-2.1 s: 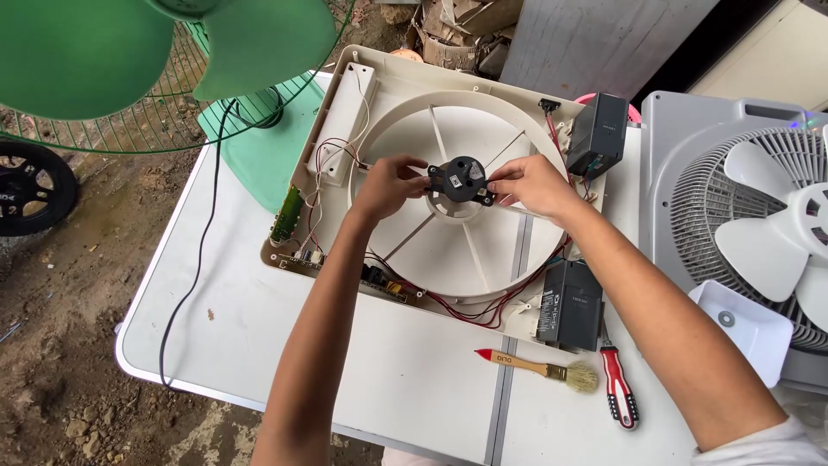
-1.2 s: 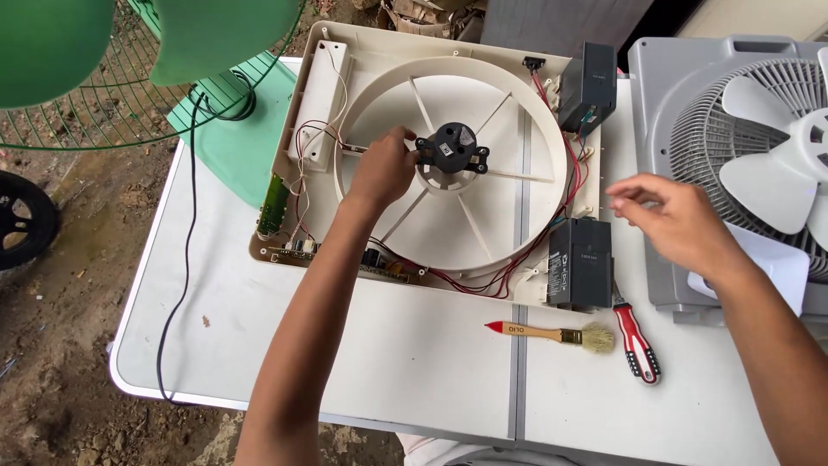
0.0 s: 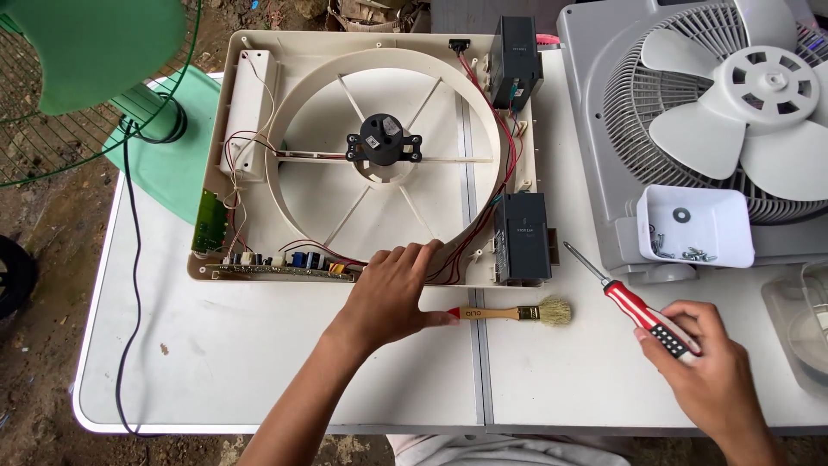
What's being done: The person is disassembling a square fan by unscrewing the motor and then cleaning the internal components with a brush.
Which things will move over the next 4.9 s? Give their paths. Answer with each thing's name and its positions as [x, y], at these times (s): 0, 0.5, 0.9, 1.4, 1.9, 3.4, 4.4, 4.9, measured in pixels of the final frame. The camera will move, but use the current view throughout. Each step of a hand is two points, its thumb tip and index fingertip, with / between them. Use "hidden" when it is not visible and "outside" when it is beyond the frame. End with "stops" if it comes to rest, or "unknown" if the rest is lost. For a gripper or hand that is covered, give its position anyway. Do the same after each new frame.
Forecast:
stars-and-stripes screwdriver: [638, 309] [714, 235] [681, 198] [462, 143] [457, 140] [447, 130] [417, 123] [427, 115]
beige square fan housing with motor: [378, 162] [379, 196] stops
left hand: [459, 323]/[439, 246] [456, 323]/[447, 278] [458, 331]/[440, 277] [389, 205]/[386, 127] [392, 206]/[402, 175] [344, 201]/[388, 160] [350, 195]/[389, 159] [348, 195]/[391, 158]
right hand: [641, 338]/[662, 322] [727, 248]/[761, 233] [694, 200]/[723, 184] [452, 142]/[484, 121] [450, 150]/[477, 118] [433, 125]/[460, 101] [398, 105]/[426, 84] [425, 125]/[426, 98]

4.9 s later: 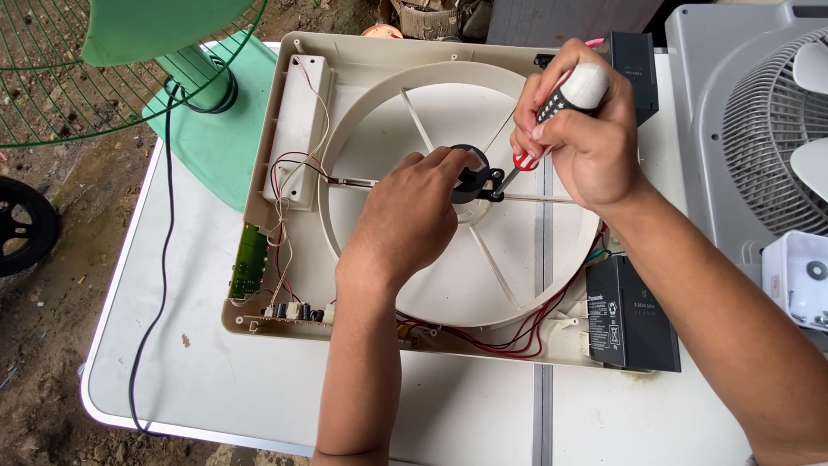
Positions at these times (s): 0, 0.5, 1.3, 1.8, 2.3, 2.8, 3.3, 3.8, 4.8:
stars-and-stripes screwdriver: [550, 124] [535, 138] [522, 129] [527, 139] [525, 142] [521, 144] [529, 147] [508, 147] [467, 125]
left hand: [419, 207]/[475, 168] [419, 208]/[473, 169] [453, 187]/[472, 170] [454, 186]/[469, 171] [458, 186]/[470, 171] [494, 191]/[491, 148] [520, 173]/[517, 108] [508, 175]/[486, 148] [519, 145]/[460, 147]
right hand: [539, 136]/[549, 103] [521, 95]/[508, 145] [511, 123]/[503, 91] [587, 133]/[534, 121] [580, 126]/[523, 117] [563, 148]/[483, 112] [576, 154]/[492, 127] [545, 181]/[481, 118] [500, 189]/[495, 190]

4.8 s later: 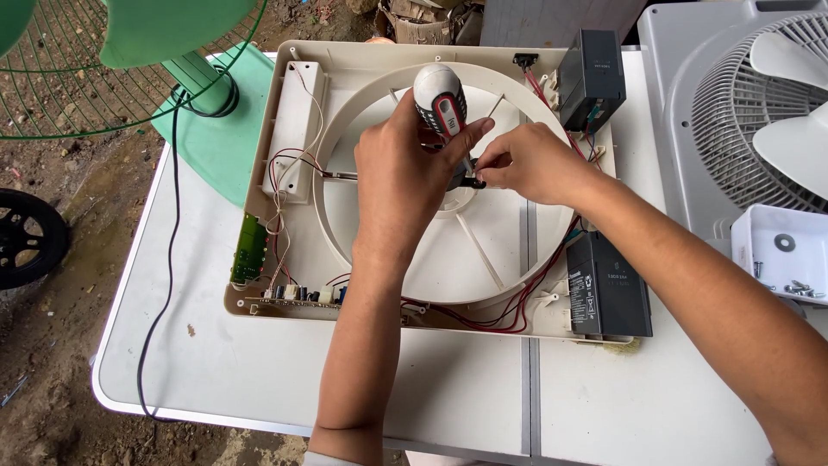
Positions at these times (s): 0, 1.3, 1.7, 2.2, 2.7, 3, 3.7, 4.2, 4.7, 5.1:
stars-and-stripes screwdriver: [442, 110] [517, 150] [496, 133] [525, 95] [533, 89] [532, 89] [541, 91] [530, 86] [539, 85] [534, 93]
left hand: [490, 126]/[438, 131] [563, 164]/[533, 160] [527, 150]/[513, 126] [466, 183]/[460, 123] [420, 193]/[452, 134] stops
right hand: [483, 176]/[479, 178] outside [513, 185]/[524, 52] [515, 100]/[536, 53] [532, 81]/[556, 52] [531, 81]/[553, 52] [546, 81]/[564, 53] [530, 72]/[553, 47] [539, 75]/[562, 44] [536, 81]/[558, 52]

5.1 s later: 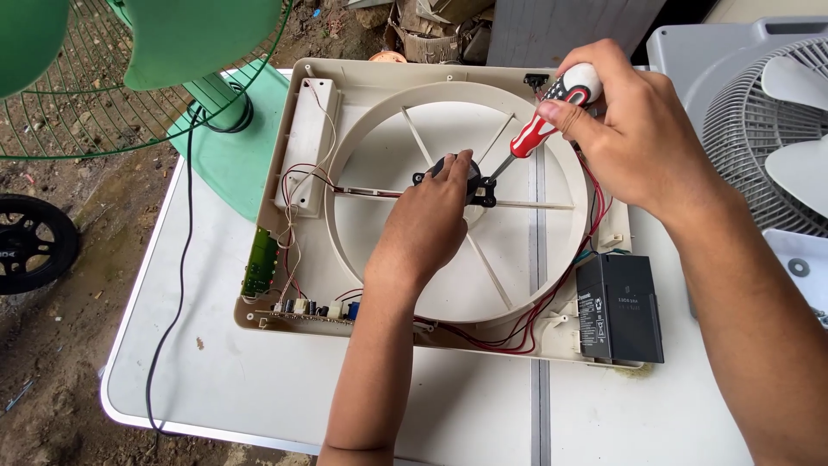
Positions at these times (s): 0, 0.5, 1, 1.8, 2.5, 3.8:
stars-and-stripes screwdriver: [545, 118] [550, 119] [553, 109] [546, 113] [559, 112] [513, 124]
right hand: [547, 107]/[568, 79] [550, 105]/[571, 84] [552, 92]/[568, 76] [545, 98]/[564, 81] [561, 95]/[577, 76] [502, 114]/[512, 94]

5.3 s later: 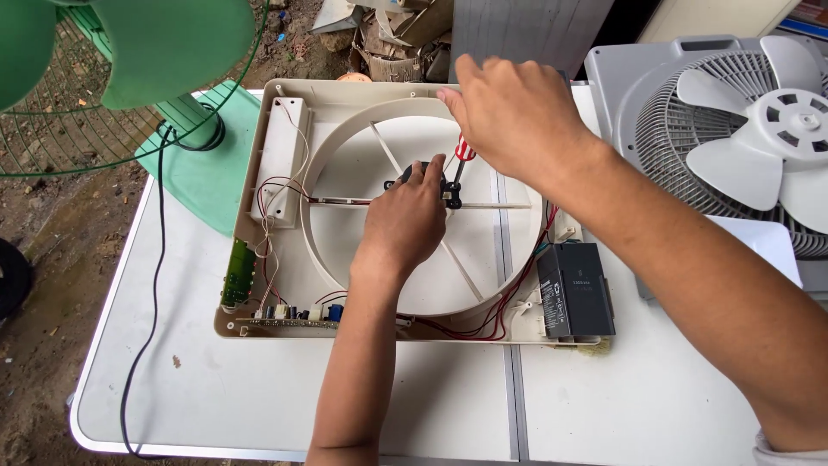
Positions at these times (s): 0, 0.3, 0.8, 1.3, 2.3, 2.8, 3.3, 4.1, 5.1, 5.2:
stars-and-stripes screwdriver: [464, 146] [469, 140] [472, 133] [465, 137] [453, 143] [442, 138] [433, 132] [421, 134] [396, 147] [393, 148]
left hand: [428, 199]/[437, 159] [468, 181]/[438, 132] [475, 185]/[457, 139] [478, 153]/[443, 130] [479, 159]/[433, 149] [470, 152]/[422, 147] [466, 148]/[417, 146] [457, 145]/[418, 143] [393, 185]/[393, 156] [405, 173]/[390, 141]
right hand: [439, 93]/[479, 92] [480, 125]/[450, 119] [477, 129]/[458, 115] [486, 136]/[425, 120] [456, 181]/[469, 189] [459, 182]/[469, 191] [456, 188]/[466, 196] [646, 212]/[631, 211] [391, 174]/[380, 111] [388, 164]/[381, 114]

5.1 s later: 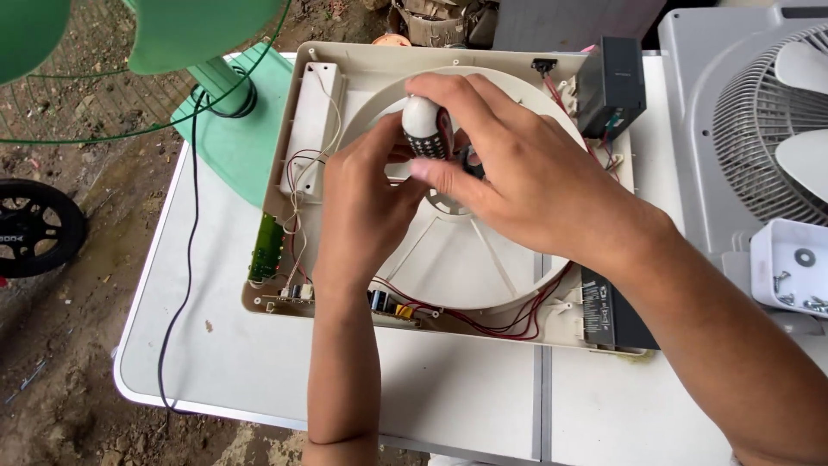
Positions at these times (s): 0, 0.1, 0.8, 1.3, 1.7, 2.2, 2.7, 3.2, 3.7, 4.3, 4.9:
stars-and-stripes screwdriver: [427, 133] [423, 134] [440, 118] [454, 111] [450, 112] [439, 114] [427, 118] [426, 121] [428, 125] [427, 130] [419, 112]
left hand: [421, 174]/[423, 142] [435, 161]/[420, 124] [386, 192]/[420, 194] [388, 198]/[403, 211] [387, 197]/[408, 211] [390, 199]/[408, 212] [391, 197]/[408, 212] [430, 157]/[421, 149] [438, 150]/[428, 125] [446, 153]/[416, 150] [436, 150]/[417, 150]
right hand: [419, 166]/[411, 92] [417, 152]/[412, 95] [451, 112]/[453, 64] [465, 104]/[471, 56] [463, 108]/[468, 57] [457, 110]/[444, 61] [414, 96]/[405, 65] [422, 117]/[390, 97] [433, 112]/[422, 97] [469, 117]/[403, 138] [393, 124]/[414, 91]

